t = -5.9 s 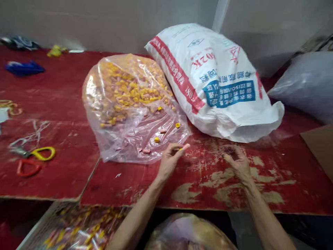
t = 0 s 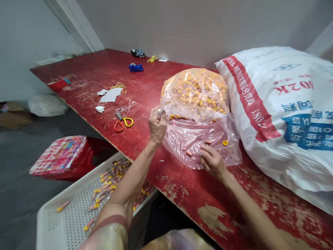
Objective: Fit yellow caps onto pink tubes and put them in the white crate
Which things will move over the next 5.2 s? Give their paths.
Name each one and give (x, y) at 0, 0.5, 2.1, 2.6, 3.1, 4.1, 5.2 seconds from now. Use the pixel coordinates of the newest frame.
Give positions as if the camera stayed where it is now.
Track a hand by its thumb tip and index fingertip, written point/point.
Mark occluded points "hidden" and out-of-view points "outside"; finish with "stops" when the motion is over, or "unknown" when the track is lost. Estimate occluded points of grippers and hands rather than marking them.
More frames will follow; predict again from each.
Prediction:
right hand: (205, 156)/(199, 149) (214, 110)/(220, 98) unknown

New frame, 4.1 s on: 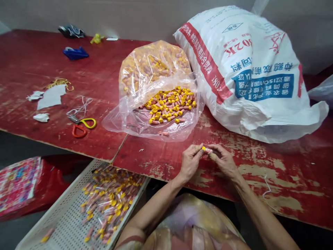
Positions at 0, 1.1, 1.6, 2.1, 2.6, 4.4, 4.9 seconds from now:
left hand: (204, 150)/(207, 146) (185, 149)/(189, 158) (106, 191)/(106, 197) (172, 125)/(173, 124) (183, 111)/(182, 112) (142, 169)/(144, 172) (116, 156)/(118, 153)
right hand: (210, 154)/(208, 148) (180, 173)/(177, 166) (258, 130)/(258, 133) (257, 132)/(261, 132) (232, 153)/(234, 149) unknown

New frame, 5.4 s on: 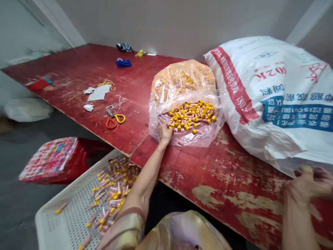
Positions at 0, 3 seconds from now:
left hand: (173, 127)/(171, 128) (194, 131)/(189, 130)

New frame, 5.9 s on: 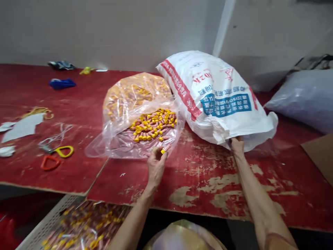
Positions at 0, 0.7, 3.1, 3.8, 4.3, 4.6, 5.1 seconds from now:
pink tube with yellow cap: (165, 149) (186, 167) hidden hidden hidden hidden hidden
pink tube with yellow cap: hidden hidden hidden (176, 166) (174, 168) (181, 172) (179, 179)
clear plastic tube: hidden hidden hidden (193, 162) (191, 169) (187, 172) (184, 179)
left hand: (167, 152)/(163, 148) (184, 170)/(186, 163) (135, 146)/(137, 144) (173, 169)/(174, 165) (172, 170)/(175, 165) (177, 174)/(180, 169) (173, 180)/(177, 176)
right hand: (233, 131)/(233, 130) (202, 175)/(198, 170) (220, 130)/(226, 135) (192, 162)/(197, 158) (190, 171)/(192, 166) (183, 176)/(183, 170) (179, 181)/(181, 175)

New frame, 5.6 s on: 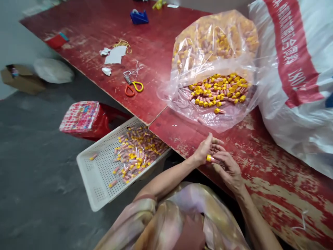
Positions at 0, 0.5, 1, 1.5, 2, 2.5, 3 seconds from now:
pink tube with yellow cap: (212, 159) (209, 160) (204, 163) (207, 156) (207, 161) (207, 161) (204, 158)
clear plastic tube: (217, 161) (214, 162) (207, 165) (212, 157) (213, 163) (214, 161) (209, 160)
left hand: (211, 131)/(224, 144) (209, 132)/(228, 150) (200, 130)/(215, 144) (199, 129)/(214, 142) (203, 131)/(217, 146) (202, 132)/(219, 146) (198, 131)/(213, 143)
right hand: (215, 164)/(214, 158) (210, 164)/(208, 159) (207, 167)/(204, 162) (212, 154)/(209, 156) (205, 164)/(207, 162) (206, 163)/(206, 161) (208, 156)/(207, 159)

